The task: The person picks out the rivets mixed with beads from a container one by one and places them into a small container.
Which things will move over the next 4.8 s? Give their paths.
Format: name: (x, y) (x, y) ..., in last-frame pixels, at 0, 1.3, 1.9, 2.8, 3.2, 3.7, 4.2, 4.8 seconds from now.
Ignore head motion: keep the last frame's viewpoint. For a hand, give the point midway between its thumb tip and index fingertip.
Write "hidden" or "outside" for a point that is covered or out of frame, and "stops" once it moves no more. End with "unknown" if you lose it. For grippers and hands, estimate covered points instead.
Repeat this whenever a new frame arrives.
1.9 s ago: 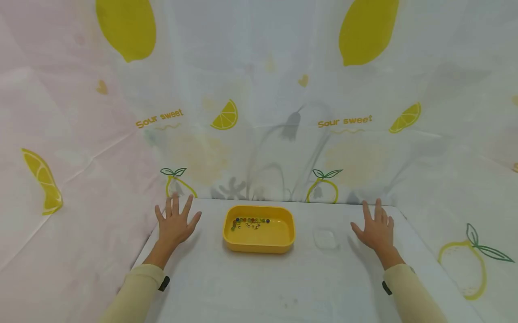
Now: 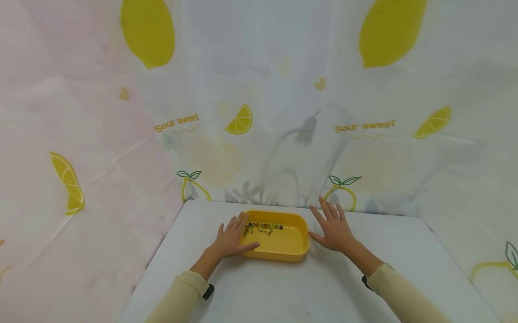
right hand: (306, 221) (274, 225) (262, 226) (247, 233) (244, 233) (245, 237) stops

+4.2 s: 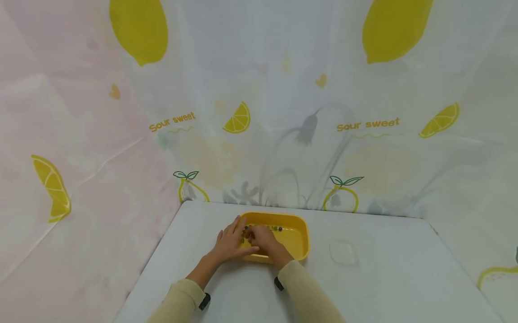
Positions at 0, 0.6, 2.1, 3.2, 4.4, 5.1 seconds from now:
small metal rivet: hidden hidden hidden (272, 219) (320, 210) (339, 213)
right hand: (243, 241) (243, 241) (244, 238) (266, 220) (317, 212) (337, 213)

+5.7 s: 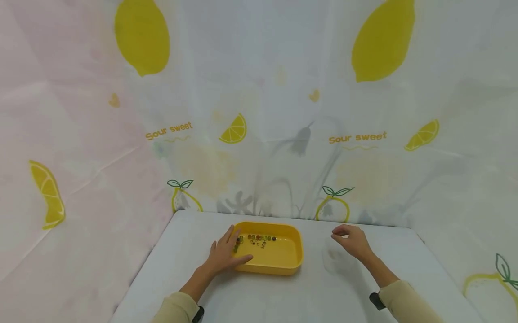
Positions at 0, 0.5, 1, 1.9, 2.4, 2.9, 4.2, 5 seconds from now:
small metal rivet: (331, 236) (331, 241) (331, 245) (329, 248) (329, 246) hidden hidden hidden
right hand: (329, 236) (329, 240) (329, 245) (326, 248) (327, 246) (329, 246) (310, 224) (298, 224)

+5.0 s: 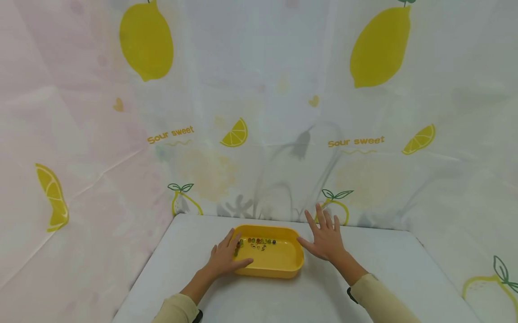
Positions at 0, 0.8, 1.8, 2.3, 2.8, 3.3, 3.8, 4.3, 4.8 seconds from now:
right hand: (298, 226) (289, 228) (276, 234) (273, 235) unknown

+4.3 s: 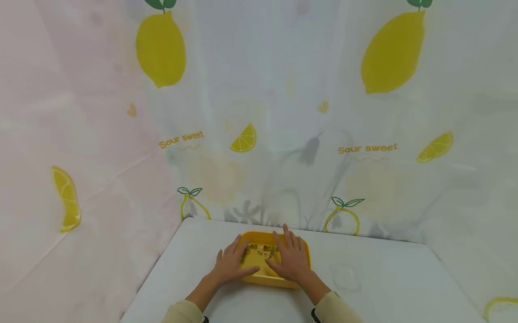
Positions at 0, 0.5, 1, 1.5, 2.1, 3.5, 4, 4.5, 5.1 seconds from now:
right hand: (265, 246) (266, 249) (265, 248) (264, 248) (262, 251) (264, 254) (263, 257) stops

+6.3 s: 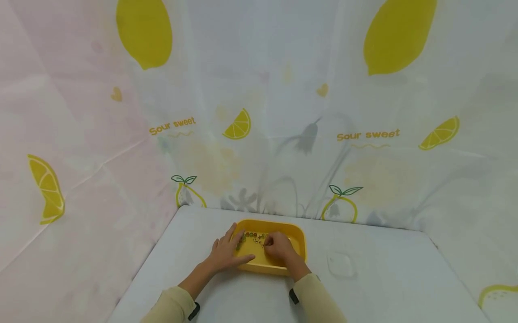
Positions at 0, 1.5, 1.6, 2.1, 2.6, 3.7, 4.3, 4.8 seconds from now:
small metal rivet: hidden (264, 243) (262, 243) (262, 243) (265, 243) (269, 243) (275, 240) (278, 240)
right hand: (261, 249) (260, 247) (258, 245) (258, 244) (260, 245) (264, 243) (270, 240) (274, 241)

